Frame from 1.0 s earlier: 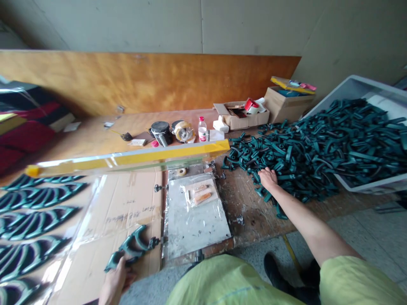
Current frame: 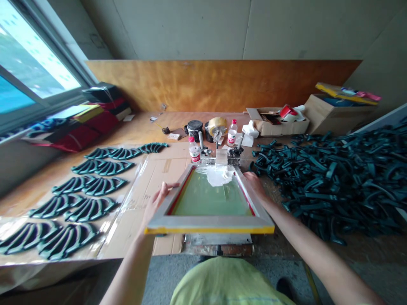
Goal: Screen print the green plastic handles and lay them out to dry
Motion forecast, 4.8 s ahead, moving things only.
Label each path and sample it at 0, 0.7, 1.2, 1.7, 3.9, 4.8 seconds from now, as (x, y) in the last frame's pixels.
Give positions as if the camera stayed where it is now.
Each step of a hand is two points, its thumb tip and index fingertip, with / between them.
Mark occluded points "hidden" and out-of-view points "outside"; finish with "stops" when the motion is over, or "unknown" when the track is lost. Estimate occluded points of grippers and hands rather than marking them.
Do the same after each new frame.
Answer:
screen printing frame with yellow edge: (212, 195) (211, 207) (213, 207) (211, 176) (212, 154) (213, 208)
small squeegee: (221, 158) (221, 192) (222, 192) (222, 153) hidden (222, 172)
left hand: (168, 186)/(177, 185) (185, 209)/(185, 205) (184, 208)/(184, 205) (162, 168)/(177, 169) (150, 195)/(157, 197) (186, 206)/(184, 200)
right hand: (239, 179)/(235, 176) (230, 191)/(224, 194) (225, 193)/(222, 194) (245, 160)/(245, 155) (216, 201)/(211, 190) (223, 175)/(222, 174)

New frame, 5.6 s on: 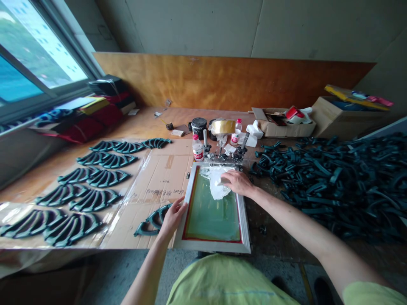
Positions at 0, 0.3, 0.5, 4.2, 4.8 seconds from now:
screen printing frame with yellow edge: (214, 206) (213, 201) (217, 156) stops
small squeegee: (225, 180) (226, 157) stops
bunch of green plastic handles: (157, 220) (157, 220) (157, 220) (147, 157) (141, 147)
left hand: (188, 203)/(186, 198) (173, 185)/(183, 185) (172, 154)/(181, 159) (163, 166)/(157, 164) (163, 161)/(155, 156)
right hand: (224, 185)/(220, 182) (234, 156)/(235, 148) (238, 181)/(237, 179) unknown

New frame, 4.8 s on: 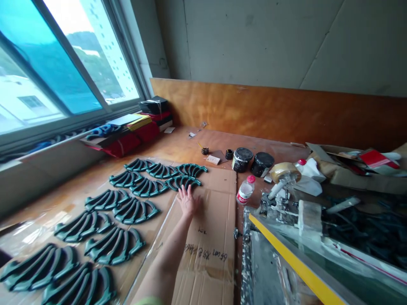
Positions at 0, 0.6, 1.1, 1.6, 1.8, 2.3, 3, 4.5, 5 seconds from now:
screen printing frame with yellow edge: (324, 263) (324, 263) (324, 263) outside outside outside outside hidden hidden
small squeegee: (310, 218) (310, 218) (310, 218) (310, 218) (310, 218) (300, 249) (310, 295) hidden hidden
bunch of green plastic handles: (184, 182) (193, 195) stops
green plastic handle: hidden outside (321, 304) hidden hidden hidden hidden outside outside
green plastic handle: hidden hidden hidden hidden hidden hidden hidden outside (335, 304)
left hand: (198, 195)/(189, 187) (223, 297)/(210, 280) (253, 284)/(239, 261) outside/(260, 285) outside/(239, 277) outside/(241, 281) outside/(241, 283) (210, 288)/outside (266, 257)/(255, 243)

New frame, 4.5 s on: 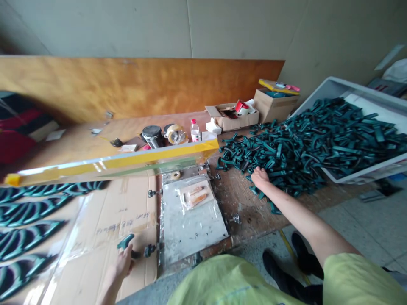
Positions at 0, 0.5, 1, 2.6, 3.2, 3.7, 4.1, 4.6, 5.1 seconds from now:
screen printing frame with yellow edge: (143, 166) (143, 166) (159, 215) (157, 210) (145, 162) (145, 162) (145, 162) (156, 160) (179, 206)
green plastic handle: (253, 175) (195, 192) hidden hidden (164, 225) (115, 255) (118, 254) stops
green plastic handle: hidden hidden hidden hidden hidden hidden (228, 165) (187, 198) hidden
left hand: (134, 240)/(132, 253) (108, 188)/(122, 187) (117, 210)/(132, 208) (111, 207)/(133, 201) (169, 226)/(175, 227) (126, 253)/(126, 265) unknown
right hand: (255, 176)/(252, 179) (200, 195)/(197, 193) (206, 177)/(202, 178) (198, 159)/(197, 151) (180, 231)/(179, 228) (246, 169)/(242, 171) (232, 169)/(229, 165) (200, 194)/(194, 195) (203, 178)/(201, 176)

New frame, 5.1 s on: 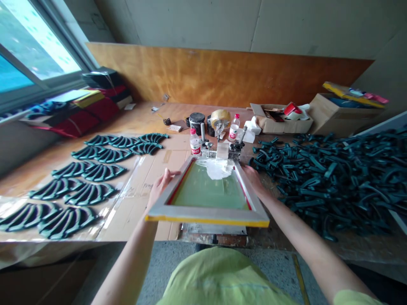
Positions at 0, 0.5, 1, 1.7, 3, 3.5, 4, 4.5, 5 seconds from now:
screen printing frame with yellow edge: (211, 188) (211, 199) (211, 199) (213, 150) (204, 141) (212, 139) (212, 182) (210, 199) (210, 199)
small squeegee: (223, 151) (219, 170) (217, 183) hidden hidden hidden (222, 149) (220, 167) (218, 179)
green plastic handle: hidden hidden hidden (221, 182) (150, 210) (149, 211) (147, 212) stops
green plastic handle: hidden hidden hidden hidden (281, 185) (218, 183) hidden hidden hidden
left hand: (172, 170)/(180, 174) (185, 192)/(183, 186) (185, 192)/(184, 188) (167, 147)/(179, 152) (149, 198)/(149, 206) (172, 140)/(172, 146) (170, 166)/(178, 170) (185, 194)/(182, 187) (184, 194)/(182, 188)
right hand: (236, 171)/(233, 169) (223, 174)/(220, 174) (224, 184)/(219, 185) unknown

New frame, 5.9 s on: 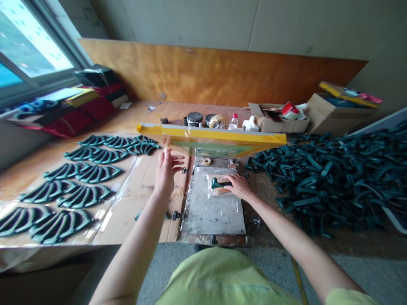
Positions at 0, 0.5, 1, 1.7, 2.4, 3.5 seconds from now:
screen printing frame with yellow edge: (212, 141) (212, 141) (212, 141) (212, 186) (208, 201) (211, 156)
small squeegee: (220, 152) (220, 152) (220, 152) (220, 152) (224, 186) hidden
green plastic handle: (220, 183) (136, 217) (142, 223) (139, 224) (136, 224) hidden
green plastic handle: hidden hidden (247, 180) hidden hidden (220, 184)
left hand: (169, 151)/(178, 153) (142, 219)/(151, 220) (145, 210)/(145, 220) (161, 171)/(174, 175) (182, 202)/(180, 197) (160, 148)/(176, 153)
right hand: (225, 186)/(225, 180) (267, 196)/(260, 195) (244, 184)/(243, 179) (237, 175)/(235, 172) (226, 184)/(222, 188) (239, 168)/(238, 165)

